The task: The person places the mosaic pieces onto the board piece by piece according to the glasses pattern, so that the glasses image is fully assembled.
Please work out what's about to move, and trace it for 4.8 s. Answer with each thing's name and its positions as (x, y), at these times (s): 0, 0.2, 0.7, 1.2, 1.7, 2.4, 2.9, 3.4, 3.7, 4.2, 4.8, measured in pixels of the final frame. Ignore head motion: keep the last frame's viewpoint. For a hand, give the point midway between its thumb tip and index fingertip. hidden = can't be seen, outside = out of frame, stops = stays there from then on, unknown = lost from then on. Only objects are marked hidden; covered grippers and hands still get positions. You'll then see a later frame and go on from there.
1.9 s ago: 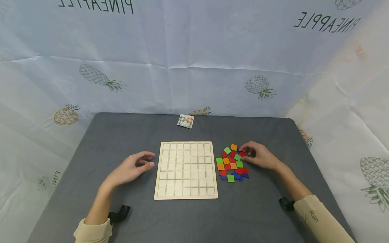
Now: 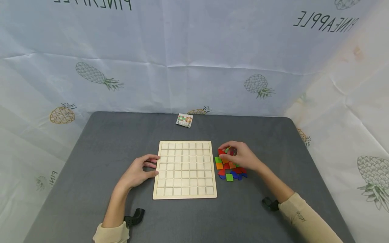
red quarter-circle tile: (221, 152) (215, 153) (208, 150) stops
orange square tile: (233, 146) (233, 146) (233, 146) (233, 146) (233, 146) (232, 146) (233, 145) (233, 145) (233, 144) (222, 145) (204, 150)
right hand: (220, 155) (213, 156) (206, 154) (204, 154) (211, 150) (231, 146) (234, 146) (236, 148) (236, 146) (223, 148) (204, 153)

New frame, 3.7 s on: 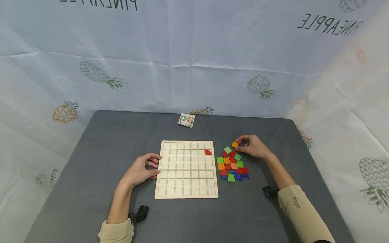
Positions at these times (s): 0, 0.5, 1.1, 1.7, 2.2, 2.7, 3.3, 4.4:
orange square tile: (235, 144) (224, 145) (205, 150) (202, 152) stops
right hand: (237, 147) (225, 148) (206, 153) (201, 155) (208, 152) (220, 153) (226, 155) (224, 154)

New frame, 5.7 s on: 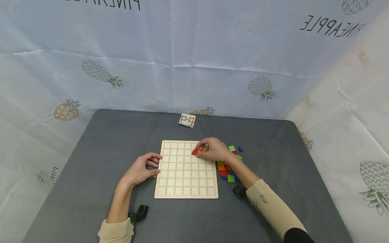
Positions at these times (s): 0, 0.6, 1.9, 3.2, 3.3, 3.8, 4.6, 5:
orange square tile: (227, 162) (227, 162) (227, 162) (227, 157) (226, 156) (212, 158) (195, 159) (195, 159)
right hand: (196, 154) (195, 155) (217, 157) (227, 159) (226, 159) (211, 161) (193, 162) (193, 161)

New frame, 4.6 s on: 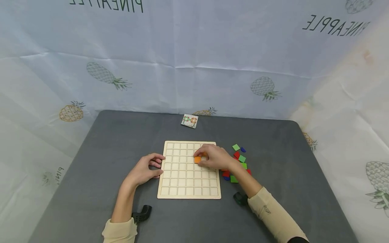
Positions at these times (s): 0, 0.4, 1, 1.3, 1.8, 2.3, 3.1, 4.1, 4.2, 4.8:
right hand: (196, 162) (196, 161) (196, 162) (198, 161) (214, 157) (232, 157) (239, 157) (236, 155) (236, 156) (232, 154)

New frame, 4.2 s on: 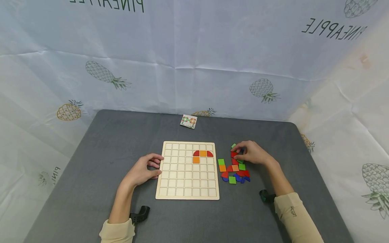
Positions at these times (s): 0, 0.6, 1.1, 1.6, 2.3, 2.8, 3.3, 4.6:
red quarter-circle tile: (233, 154) (230, 152) (215, 155) (201, 166) (196, 166) stops
right hand: (234, 157) (230, 155) (214, 158) (200, 170) (196, 169) (196, 170) (200, 168) (224, 171)

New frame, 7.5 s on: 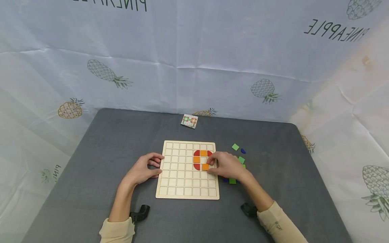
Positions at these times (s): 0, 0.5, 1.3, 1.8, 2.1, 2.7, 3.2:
red quarter-circle tile: (230, 166) (230, 166) (230, 166) (230, 166) (229, 166) (226, 164) (220, 161)
right hand: (208, 170) (206, 171) (224, 165) (229, 168) (230, 168) (227, 167) (219, 166)

